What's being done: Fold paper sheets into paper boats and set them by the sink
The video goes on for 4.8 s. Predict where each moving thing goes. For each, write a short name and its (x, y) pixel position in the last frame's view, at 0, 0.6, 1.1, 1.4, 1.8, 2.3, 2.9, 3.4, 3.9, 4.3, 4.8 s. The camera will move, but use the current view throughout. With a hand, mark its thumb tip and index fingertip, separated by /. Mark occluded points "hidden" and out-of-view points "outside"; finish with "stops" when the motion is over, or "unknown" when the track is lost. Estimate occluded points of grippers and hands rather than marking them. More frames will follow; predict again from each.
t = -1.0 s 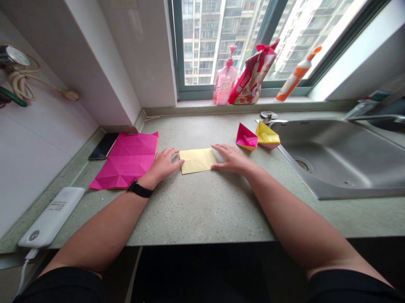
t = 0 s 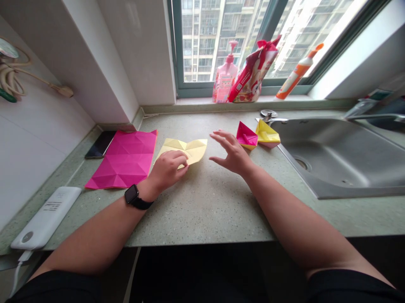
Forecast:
pale yellow paper sheet: (184, 152) (188, 158) (191, 159) stops
left hand: (187, 164)/(185, 169) (190, 175)/(191, 175) (193, 178)/(195, 177) (191, 176)/(198, 169) (193, 177)/(198, 175) (195, 176)/(200, 172) (195, 176)/(202, 173) (204, 182)/(206, 170) (202, 182)/(202, 177) (192, 184)/(192, 184) (186, 177)/(186, 172)
right hand: (210, 158)/(207, 136) (210, 168)/(203, 169) (209, 163)/(204, 160) (209, 161)/(202, 154) (207, 160)/(201, 153) (199, 171)/(200, 150) (210, 163)/(214, 143) (216, 155)/(216, 140) (206, 163)/(210, 145) (206, 164)/(210, 145) (209, 160)/(209, 144)

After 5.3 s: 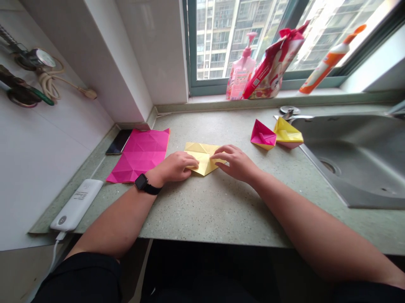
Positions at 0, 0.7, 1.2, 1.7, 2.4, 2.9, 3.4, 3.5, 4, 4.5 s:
left hand: (189, 169)/(198, 172) (194, 170)/(202, 164) (200, 169)/(200, 148) (204, 172)/(204, 165) (207, 175)/(206, 165) (209, 179)/(205, 159) (199, 168)/(196, 148) (196, 166)/(193, 147) (184, 157)/(184, 143) (204, 173)/(210, 158)
right hand: (215, 163)/(208, 162) (214, 169)/(210, 169) (214, 170)/(212, 170) (217, 167)/(216, 168) (212, 172)/(205, 169) stops

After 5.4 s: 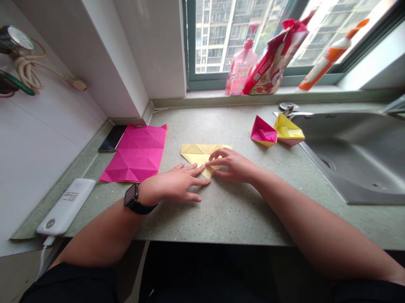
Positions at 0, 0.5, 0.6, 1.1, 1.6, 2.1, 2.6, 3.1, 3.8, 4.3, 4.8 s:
pale yellow paper sheet: (206, 157) (206, 158) (206, 158) (206, 158) (206, 158) (207, 155) (208, 161) (210, 162) (208, 168) stops
left hand: (200, 201)/(210, 184) (197, 184)/(197, 166) (194, 180)/(193, 163) (196, 168)/(191, 162) (208, 183)/(207, 183) (204, 176)/(205, 172) (202, 171)/(201, 163) (201, 170)/(208, 161) (205, 174)/(206, 171) (196, 169)/(196, 173) (196, 163)/(200, 156)
right hand: (212, 172)/(205, 168) (211, 171)/(206, 169) (211, 171)/(206, 170) (211, 171)/(206, 170) (217, 158)/(212, 154) (225, 150)/(218, 144) (219, 160)/(207, 150) (219, 158)/(216, 161) (216, 168)/(213, 171) (218, 165)/(211, 165) (218, 161)/(213, 159)

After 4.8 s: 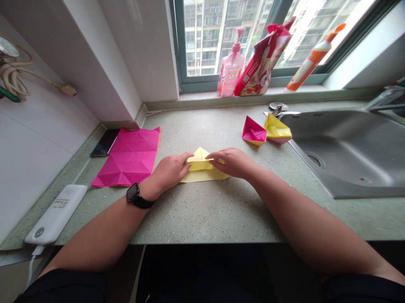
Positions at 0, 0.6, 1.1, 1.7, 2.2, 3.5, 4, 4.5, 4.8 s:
left hand: (189, 164)/(193, 157) (186, 163)/(191, 155) (196, 172)/(205, 170) (197, 174)/(205, 173) (196, 175)/(203, 173) (189, 173)/(185, 176) (183, 160)/(178, 165) (184, 161)/(182, 165) (183, 156)/(181, 159)
right hand: (211, 162)/(206, 160) (213, 158)/(207, 158) (207, 164)/(204, 158) (206, 166)/(204, 154) (222, 166)/(219, 146) (206, 166)/(201, 166) (206, 166)/(202, 166) (210, 161)/(208, 152) (212, 161)/(214, 158)

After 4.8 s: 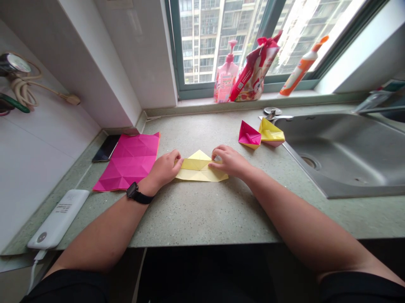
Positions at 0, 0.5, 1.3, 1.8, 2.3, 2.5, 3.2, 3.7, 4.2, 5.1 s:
pale yellow paper sheet: (200, 167) (199, 167) (188, 157) (182, 183) (189, 181) (192, 160) (197, 162) stops
left hand: (181, 160)/(180, 163) (177, 160)/(181, 150) (174, 146)/(172, 147) (183, 160)/(184, 153) (190, 162)/(190, 163) (195, 169)/(191, 163) (187, 167)/(188, 170) (184, 164)/(188, 158) (178, 163)/(185, 156) (190, 175)/(195, 174)
right hand: (210, 165)/(212, 162) (210, 164)/(211, 162) (213, 150)/(210, 153) (208, 165)/(199, 151) (209, 158)/(207, 161) (217, 154)/(213, 156) (210, 168)/(208, 171) (212, 165)/(209, 167) (215, 161)/(211, 162) (212, 162)/(210, 167)

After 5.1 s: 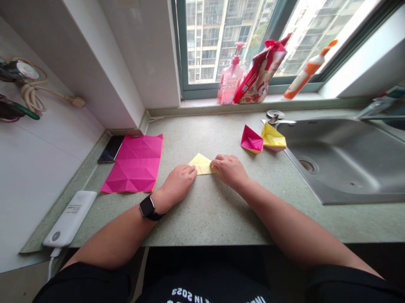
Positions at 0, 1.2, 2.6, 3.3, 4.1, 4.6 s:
pale yellow paper sheet: (202, 166) (200, 166) (202, 162) (192, 161) (183, 166) (186, 166)
left hand: (193, 178)/(198, 177) (189, 182)/(183, 186) (190, 175)/(194, 177) (195, 181)/(199, 174) (197, 175)/(200, 173) (197, 176)/(202, 176)
right hand: (214, 166)/(212, 170) (215, 171)/(219, 164) (225, 161)/(225, 156) (203, 171)/(196, 164) (209, 170)/(205, 171) (209, 171)/(206, 174)

